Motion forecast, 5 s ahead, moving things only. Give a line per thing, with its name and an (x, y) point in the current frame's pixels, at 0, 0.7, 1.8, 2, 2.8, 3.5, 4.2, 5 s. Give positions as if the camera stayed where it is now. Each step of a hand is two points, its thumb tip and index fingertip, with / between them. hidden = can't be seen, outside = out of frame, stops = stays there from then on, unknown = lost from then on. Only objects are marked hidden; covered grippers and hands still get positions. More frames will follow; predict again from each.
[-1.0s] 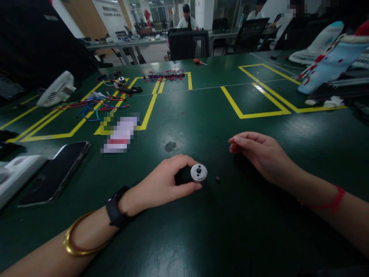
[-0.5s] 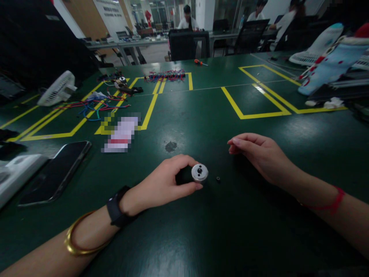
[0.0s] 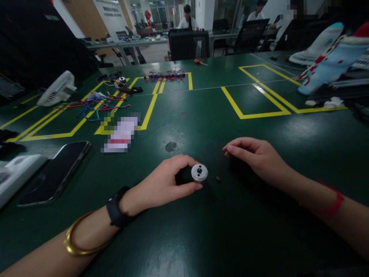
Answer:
small dark metal pinion gear: (218, 178) (206, 162) (200, 170) (200, 170) (200, 169) (216, 173) (219, 179) (219, 179)
right hand: (227, 147)/(224, 150) (211, 166)/(207, 159) (232, 138)/(228, 145) (232, 138)/(229, 146) (204, 172)/(203, 169) (218, 175)/(216, 173) (229, 146)/(226, 145) (223, 189)/(220, 181)

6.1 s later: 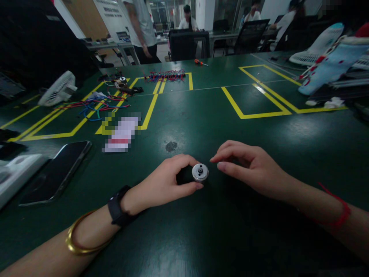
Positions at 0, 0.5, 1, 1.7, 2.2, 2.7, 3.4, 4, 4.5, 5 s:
small dark metal pinion gear: (200, 169) (200, 169) (200, 169) (206, 157) (217, 179) (219, 179) (219, 179) (208, 165) (201, 170) (201, 170)
right hand: (220, 167)/(213, 164) (230, 142)/(227, 145) (227, 148)/(224, 149) (213, 161)/(207, 158) (223, 179)/(215, 180) (225, 158)/(220, 158) (231, 172)/(230, 171) (213, 169)/(209, 163) (215, 173)/(206, 163) (223, 160)/(217, 156)

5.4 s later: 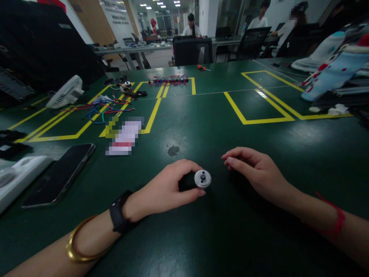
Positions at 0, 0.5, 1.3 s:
right hand: (226, 159)/(222, 158) (224, 162)/(220, 159) (205, 182)/(200, 177)

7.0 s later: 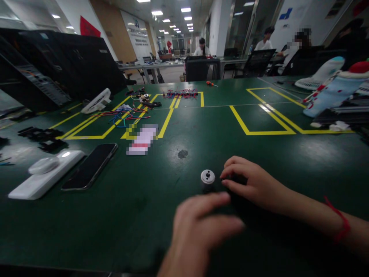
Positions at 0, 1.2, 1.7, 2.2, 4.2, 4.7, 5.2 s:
left hand: (235, 257)/(226, 200) (214, 194)/(207, 156) (208, 188)/(211, 175) (208, 187)/(210, 172) unknown
right hand: (225, 182)/(221, 180) (226, 165)/(227, 172) (221, 186)/(214, 181) (213, 167)/(212, 169) (216, 174)/(211, 171) (209, 178)/(205, 175) (231, 178)/(225, 175)

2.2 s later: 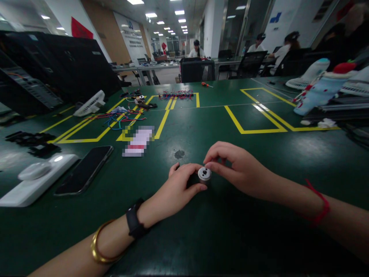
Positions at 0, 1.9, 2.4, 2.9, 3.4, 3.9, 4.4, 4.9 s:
small dark metal pinion gear: (205, 165) (208, 169) (203, 172) (205, 172) (205, 172) (205, 172) (214, 170) (216, 175)
right hand: (210, 165)/(209, 168) (213, 172)/(208, 170) (206, 177)/(203, 174) (227, 176)/(222, 173) (227, 181)/(218, 166) (218, 177)/(209, 166) (216, 172)/(213, 171) (221, 181)/(214, 175)

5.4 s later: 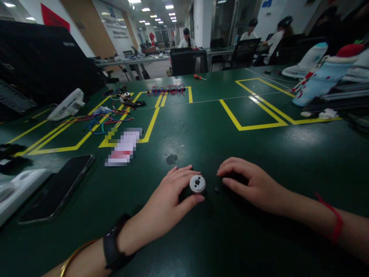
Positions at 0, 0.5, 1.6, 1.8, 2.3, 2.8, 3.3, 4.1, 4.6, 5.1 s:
small dark metal pinion gear: (217, 189) (209, 177) (199, 182) (199, 182) (199, 182) (212, 177) (216, 188) (216, 188) (216, 186) (198, 180)
right hand: (225, 181)/(218, 177) (214, 180)/(208, 176) (233, 159)/(232, 178) (233, 160)/(231, 178) (213, 182)/(204, 174) (216, 181)/(211, 180) (221, 191)/(216, 189) (241, 148)/(235, 153) (221, 190)/(216, 187) (204, 184)/(198, 182)

